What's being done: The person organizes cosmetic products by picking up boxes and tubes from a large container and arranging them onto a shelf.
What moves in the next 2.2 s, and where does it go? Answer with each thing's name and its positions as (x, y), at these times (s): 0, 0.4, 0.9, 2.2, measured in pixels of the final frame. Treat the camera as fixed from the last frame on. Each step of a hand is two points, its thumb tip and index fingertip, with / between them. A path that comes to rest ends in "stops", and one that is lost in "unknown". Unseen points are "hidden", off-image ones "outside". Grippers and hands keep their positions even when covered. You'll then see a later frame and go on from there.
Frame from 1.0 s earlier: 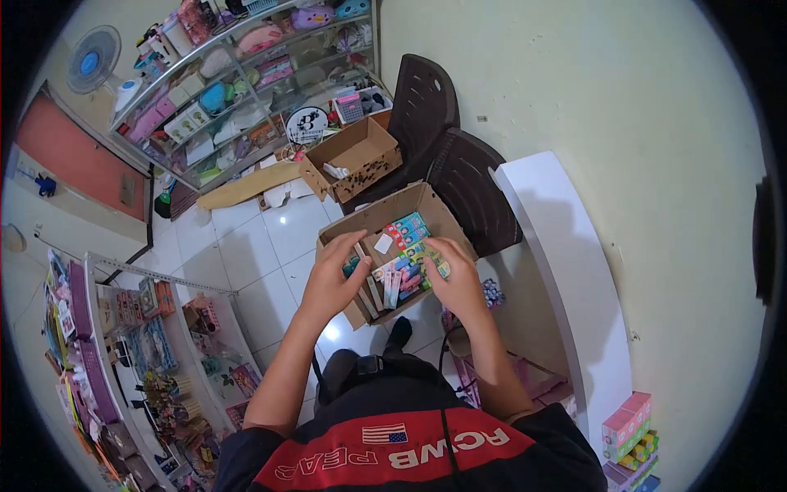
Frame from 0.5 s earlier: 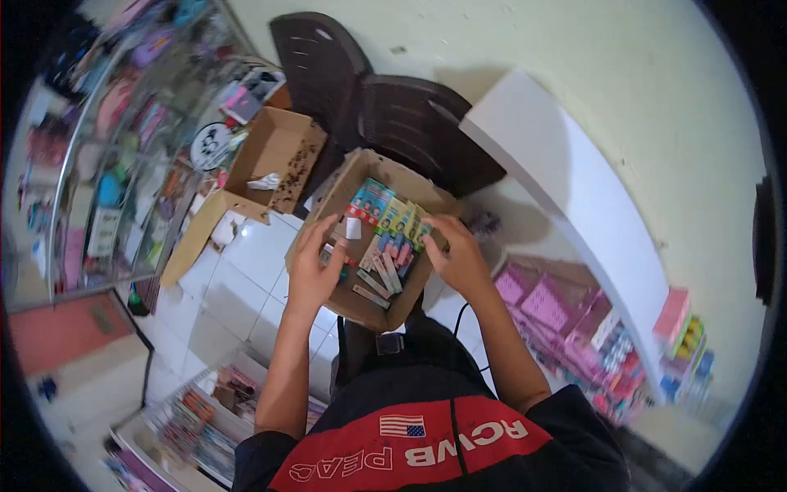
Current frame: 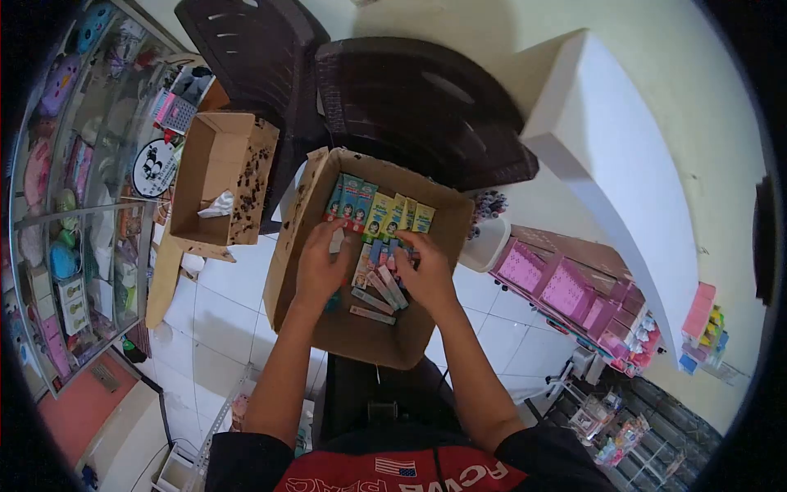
teal cosmetic tube: (349, 200) (349, 200) (341, 191) (343, 230)
teal cosmetic tube: (363, 205) (363, 205) (357, 198) (368, 222)
left hand: (346, 239)/(343, 220) (352, 213)/(346, 196) (353, 207)/(340, 190) (345, 229)/(338, 223)
right hand: (397, 250)/(399, 234) (371, 200)/(375, 192) (359, 197)/(372, 188) (371, 215)/(371, 209)

